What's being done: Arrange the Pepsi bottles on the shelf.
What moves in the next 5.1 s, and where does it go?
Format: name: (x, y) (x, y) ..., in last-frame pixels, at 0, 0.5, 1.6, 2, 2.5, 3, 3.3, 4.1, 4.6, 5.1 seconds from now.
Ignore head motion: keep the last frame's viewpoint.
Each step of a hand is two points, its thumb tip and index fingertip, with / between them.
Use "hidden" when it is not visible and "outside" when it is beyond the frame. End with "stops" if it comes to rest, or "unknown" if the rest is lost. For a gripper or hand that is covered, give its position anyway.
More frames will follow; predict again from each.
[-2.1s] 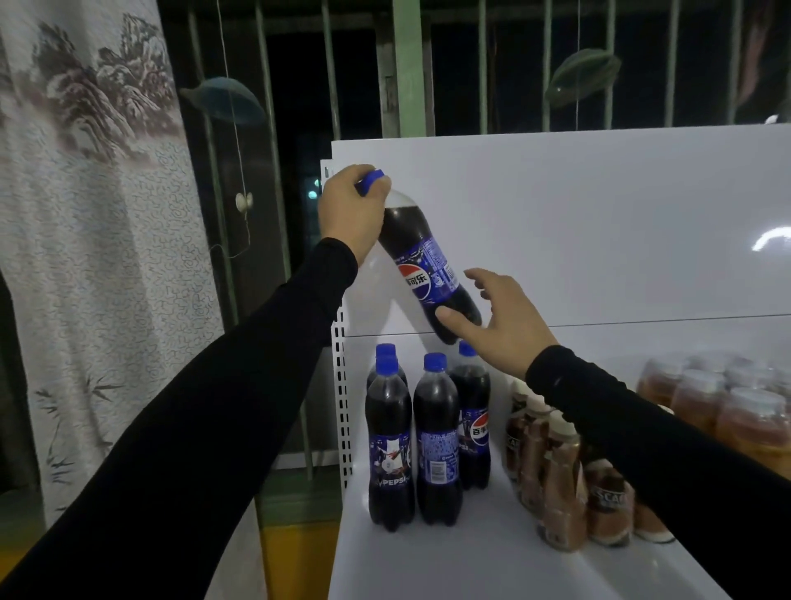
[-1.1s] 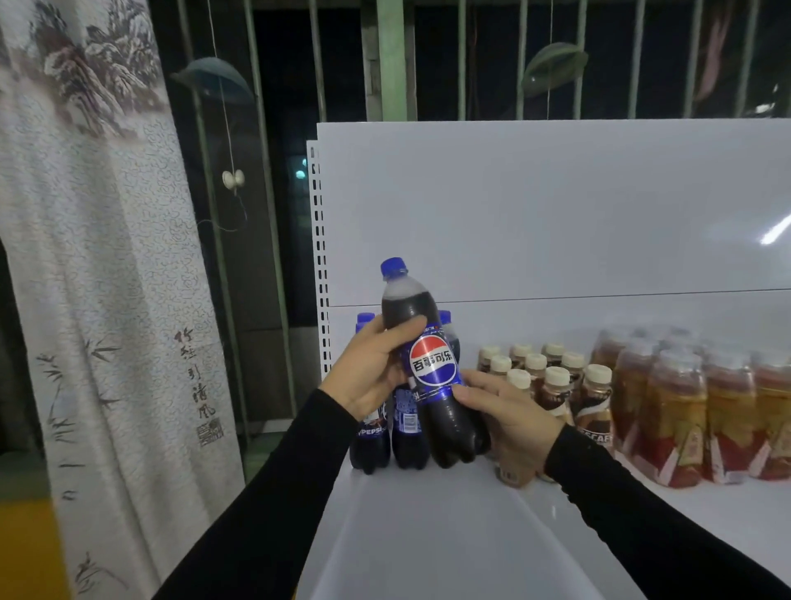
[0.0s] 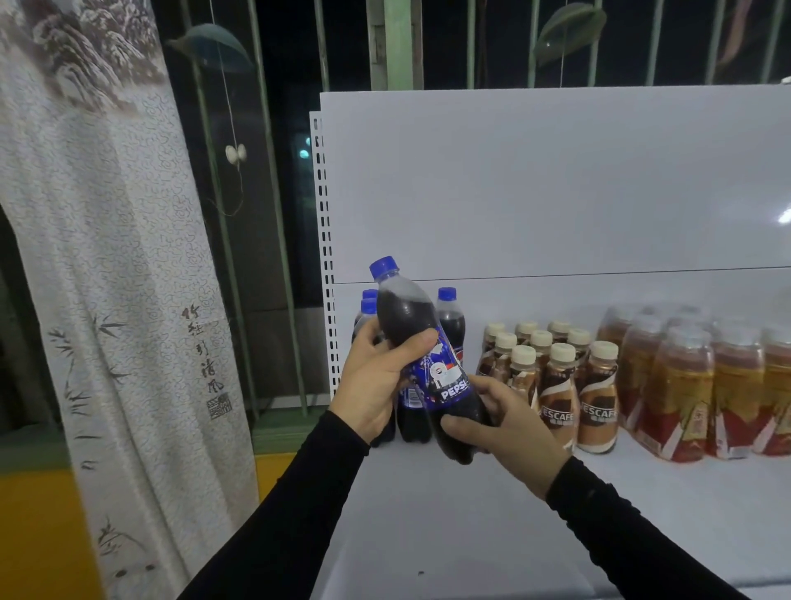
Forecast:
Pepsi bottle with blue cap: (431, 362) (435, 367) (430, 364) (430, 355) (369, 363) (347, 394) (346, 396) (415, 380) (441, 385) (435, 320)
left hand: (427, 340)/(409, 319) (429, 347)/(411, 320) (416, 334)/(402, 316) (424, 333)/(399, 305) (365, 351)/(344, 329) (332, 372)/(340, 381) (329, 372)/(339, 380) (414, 362)/(398, 322) (440, 369)/(431, 323) (428, 217)/(426, 206)
right hand: (445, 425)/(453, 387) (445, 413)/(448, 395) (463, 396)/(449, 402) (458, 410)/(446, 385) (390, 457)/(399, 363) (340, 433)/(346, 368) (342, 439)/(348, 372) (422, 439)/(433, 389) (435, 444)/(445, 387) (485, 319)/(466, 326)

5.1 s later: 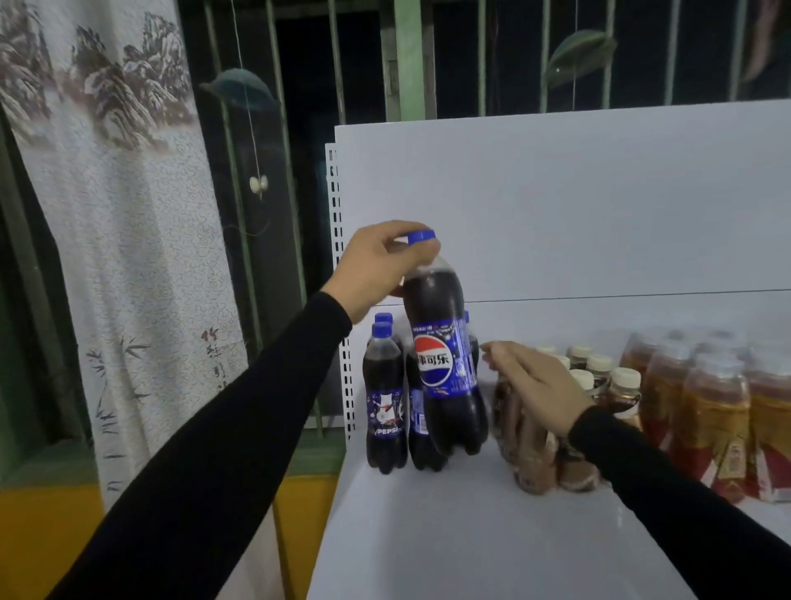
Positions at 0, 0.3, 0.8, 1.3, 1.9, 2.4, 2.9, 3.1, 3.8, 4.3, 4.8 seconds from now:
Pepsi bottle with blue cap: (441, 346) (439, 270) (416, 237) (423, 316) (423, 353) hidden hidden hidden hidden hidden (417, 359)
Pepsi bottle with blue cap: (467, 377) (467, 377) (467, 377) (467, 377) (467, 377) (462, 374) (473, 377) (483, 373) (467, 408) (449, 420) (451, 425)
left hand: (433, 244)/(432, 233) (437, 174)/(429, 171) (421, 163)/(411, 157) (434, 268)/(424, 260) (427, 320)/(418, 315) (472, 318)/(462, 309) (476, 315)/(471, 304) (483, 302)/(482, 292) (477, 318)/(472, 316) (431, 324)/(425, 327) (447, 375)/(428, 341)
right hand: (493, 346)/(474, 352) (479, 353)/(497, 322) (473, 365)/(501, 361) (473, 367)/(501, 361) (472, 366)/(498, 365) (478, 347)/(493, 336) (482, 354)/(499, 326) (467, 371)/(486, 331) (465, 401)/(464, 361) (443, 460)/(456, 416) (459, 446)/(445, 430)

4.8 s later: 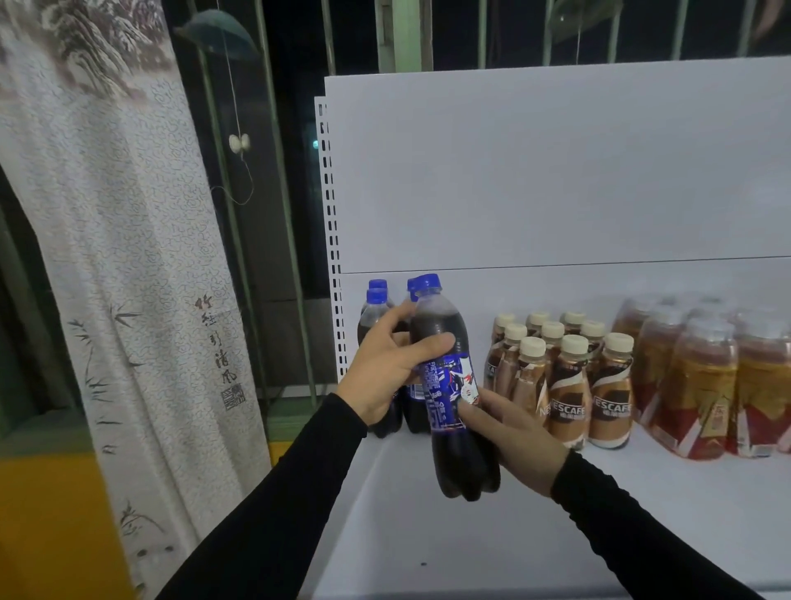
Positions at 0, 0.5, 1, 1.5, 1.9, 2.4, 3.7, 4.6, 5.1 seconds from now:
Pepsi bottle with blue cap: (449, 388) (443, 377) (438, 372) (438, 372) (444, 373) (446, 376) (450, 381) (395, 345) (351, 375)
left hand: (445, 339)/(425, 306) (442, 332)/(425, 304) (449, 330)/(424, 304) (441, 337)/(418, 312) (440, 336)/(419, 311) (446, 334)/(427, 309) (458, 345)/(424, 316) (381, 304)/(357, 280) (331, 333)/(337, 347)
right hand: (456, 408)/(441, 394) (461, 411)/(446, 394) (446, 416)/(448, 390) (443, 416)/(446, 396) (465, 395)/(450, 396) (464, 408)/(447, 394) (454, 422)/(448, 403) (420, 439)/(415, 339) (351, 442)/(353, 340)

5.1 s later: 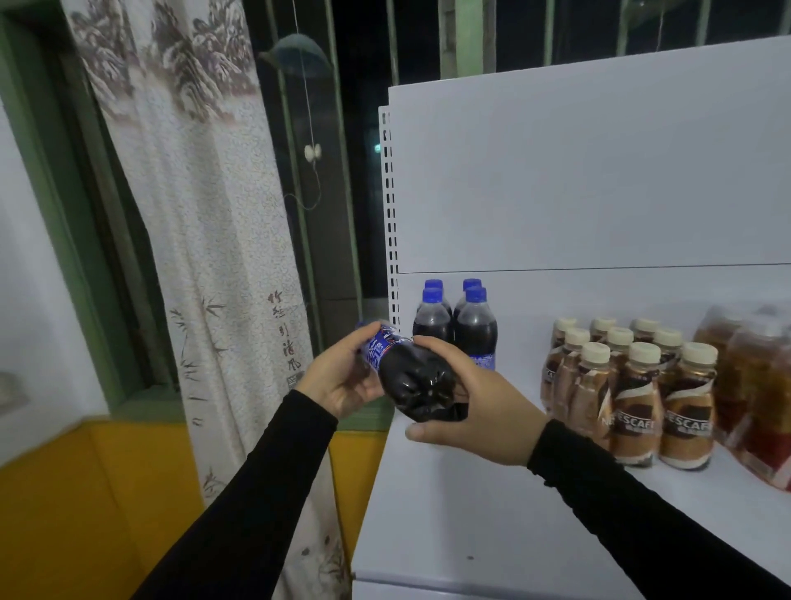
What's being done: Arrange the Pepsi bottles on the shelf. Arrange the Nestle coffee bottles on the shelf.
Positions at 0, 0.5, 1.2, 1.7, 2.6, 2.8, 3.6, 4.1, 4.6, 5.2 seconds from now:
Pepsi bottle with blue cap: (405, 369) (401, 377) (446, 364) (503, 389) (527, 380) (528, 356) (511, 350) (511, 347) (515, 340) (515, 340)
brown Nescafe coffee bottle: (590, 403) (590, 403) (590, 403) (590, 403) (590, 403) (590, 403) (590, 403) (590, 403) (590, 403) (606, 404)
left hand: (388, 329)/(393, 342) (386, 340)/(386, 359) (454, 346)/(433, 289) (501, 368)/(503, 336) (535, 302)/(537, 285) (537, 286)/(535, 271) (516, 291)/(514, 284) (515, 283)/(512, 288) (545, 282)/(546, 269) (611, 371)/(594, 368)
right hand: (404, 430)/(408, 336) (393, 423)/(399, 343) (442, 401)/(445, 373) (489, 433)/(497, 380) (534, 384)/(538, 348) (565, 334)/(570, 304) (539, 352)/(561, 332) (540, 348)/(563, 333) (582, 324)/(588, 296) (657, 401)/(657, 367)

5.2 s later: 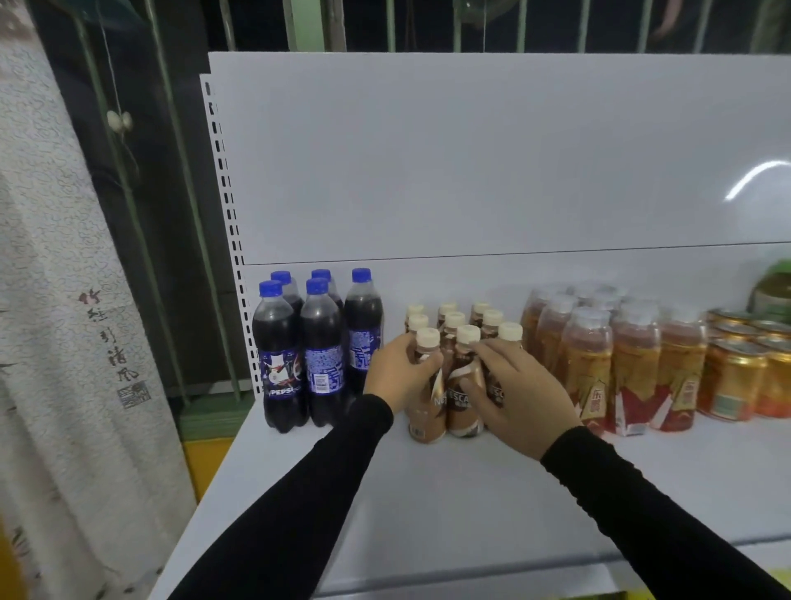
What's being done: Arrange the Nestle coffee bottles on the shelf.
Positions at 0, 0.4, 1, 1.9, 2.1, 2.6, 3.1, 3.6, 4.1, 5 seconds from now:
brown Nescafe coffee bottle: (428, 386) (419, 402) (387, 418) (414, 399) (412, 400) (412, 398) (411, 397) (413, 399) (416, 395) (421, 373)
left hand: (439, 354)/(426, 352) (421, 357)/(410, 357) (381, 371)/(379, 358) (405, 360)/(395, 354) (406, 359)/(399, 355) (403, 363)/(397, 358) (401, 362)/(396, 356) (405, 365)/(402, 358) (403, 365)/(397, 353) (411, 352)/(402, 341)
right hand: (464, 379)/(472, 348) (431, 427)/(445, 384) (403, 438)/(396, 416) (435, 422)/(414, 411) (426, 427)/(414, 404) (426, 428)/(417, 408) (424, 418)/(415, 406) (433, 421)/(417, 409) (438, 421)/(419, 408) (436, 430)/(437, 355)

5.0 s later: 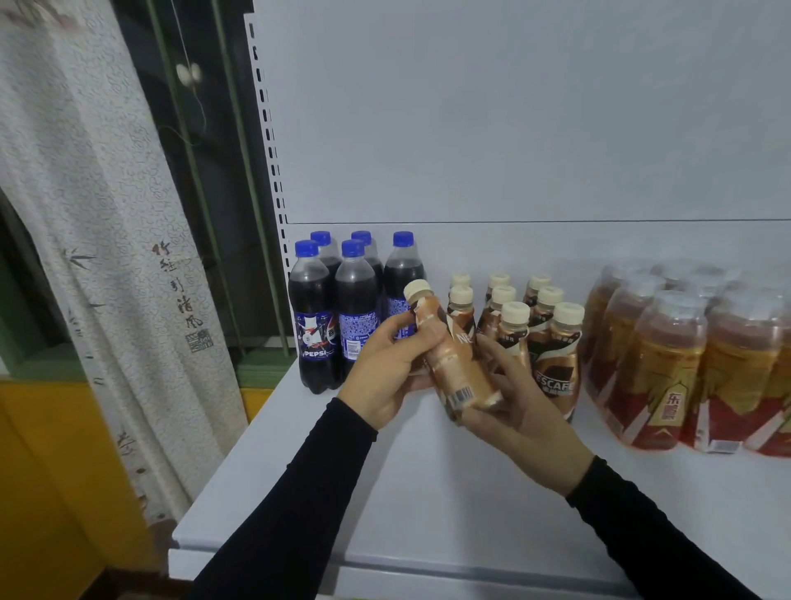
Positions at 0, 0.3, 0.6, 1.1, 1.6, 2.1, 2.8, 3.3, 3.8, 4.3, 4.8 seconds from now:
brown Nescafe coffee bottle: (450, 353) (463, 353) (463, 345) (448, 350) (455, 364) (450, 369) (421, 346) (463, 369) stops
left hand: (444, 327)/(436, 314) (449, 312)/(457, 328) (445, 313)/(456, 333) (437, 316)/(438, 318) (458, 359)/(455, 320) (454, 359)/(456, 307) (431, 301)/(430, 278) (473, 326)/(468, 304) (477, 321)/(475, 297) (533, 305)/(517, 276) (539, 309)/(529, 294)
right hand: (458, 418)/(471, 334) (455, 408)/(468, 318) (451, 382)/(461, 312) (459, 393)/(460, 317) (437, 409)/(449, 353) (439, 412)/(447, 360) (434, 449)/(449, 383) (460, 474)/(464, 412) (471, 487)/(475, 429) (501, 445)/(498, 416) (519, 414)/(537, 379)

